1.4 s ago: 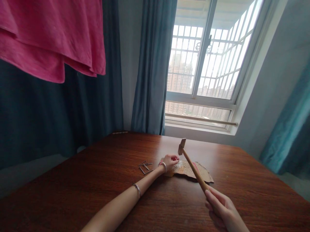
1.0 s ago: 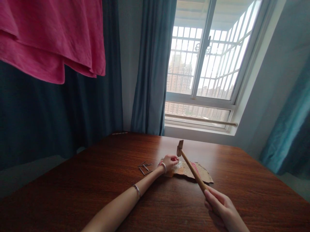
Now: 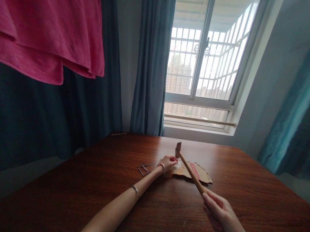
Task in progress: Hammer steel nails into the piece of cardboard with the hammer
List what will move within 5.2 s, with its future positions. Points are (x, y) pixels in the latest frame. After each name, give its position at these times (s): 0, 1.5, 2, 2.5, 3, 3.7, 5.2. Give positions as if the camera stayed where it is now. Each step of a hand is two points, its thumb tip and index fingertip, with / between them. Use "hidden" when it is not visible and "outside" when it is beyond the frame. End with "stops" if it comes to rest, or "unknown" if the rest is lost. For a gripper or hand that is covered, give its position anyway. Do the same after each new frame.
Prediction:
wooden-handled hammer: (192, 174) (192, 173) (206, 170) (226, 180) (226, 183) (225, 184) (227, 189)
steel nail: hidden hidden hidden hidden hidden (141, 164) (175, 175)
left hand: (178, 162)/(177, 162) (178, 162)/(177, 162) (178, 164)/(178, 160) (179, 165)/(177, 152) (165, 152)/(165, 153) (137, 163)/(138, 162) (172, 178)/(171, 179)
right hand: (204, 193)/(197, 190) (203, 191)/(197, 188) (217, 191)/(214, 185) (235, 196)/(237, 194) (236, 200)/(237, 200) (235, 204)/(236, 202) (183, 183)/(178, 181)

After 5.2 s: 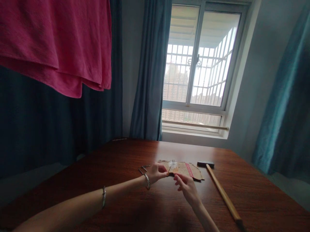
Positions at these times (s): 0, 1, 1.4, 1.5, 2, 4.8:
steel nail: (171, 173) (175, 163) stops
left hand: (168, 174)/(167, 175) (168, 150)/(170, 152) (170, 155)/(172, 155) (170, 157)/(173, 155) (176, 162)/(175, 159) (175, 162)/(175, 162)
right hand: (177, 176)/(173, 175) (177, 158)/(175, 160) (176, 160)/(174, 161) stops

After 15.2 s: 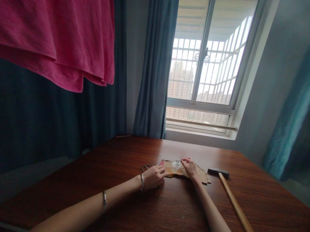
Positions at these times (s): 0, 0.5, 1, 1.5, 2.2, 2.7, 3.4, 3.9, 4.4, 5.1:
wooden-handled hammer: (232, 197) (232, 197) (232, 197) (232, 197) (232, 197) (232, 197) (228, 194) (202, 178) (188, 172) (187, 175)
left hand: (164, 179)/(164, 178) (167, 168)/(170, 166) (181, 163)/(179, 160) (182, 162)/(180, 162) stops
right hand: (182, 160)/(181, 161) (181, 161)/(180, 162) (182, 164)/(180, 163) (182, 164)/(180, 164) (190, 162)/(187, 158) (224, 182)/(227, 177) (236, 211)/(235, 211) (210, 192)/(207, 194) (199, 189)/(198, 199) (197, 192)/(192, 191)

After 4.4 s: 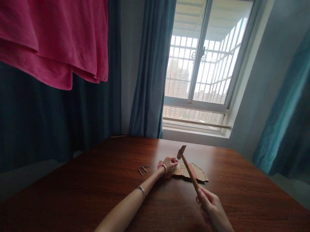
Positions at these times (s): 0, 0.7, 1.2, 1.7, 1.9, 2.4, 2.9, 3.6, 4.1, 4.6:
wooden-handled hammer: (191, 176) (191, 179) (194, 178) (194, 179) (195, 180) (195, 178) (194, 180) (195, 178) (199, 177) (218, 183)
right hand: (199, 190)/(198, 199) (198, 193)/(192, 192) (200, 194)/(194, 196) (200, 193)/(195, 198) (200, 192)/(196, 199) (200, 190)/(197, 199) (198, 190)/(195, 197) (199, 189)/(193, 189) (202, 191)/(200, 184) (224, 197)/(224, 192)

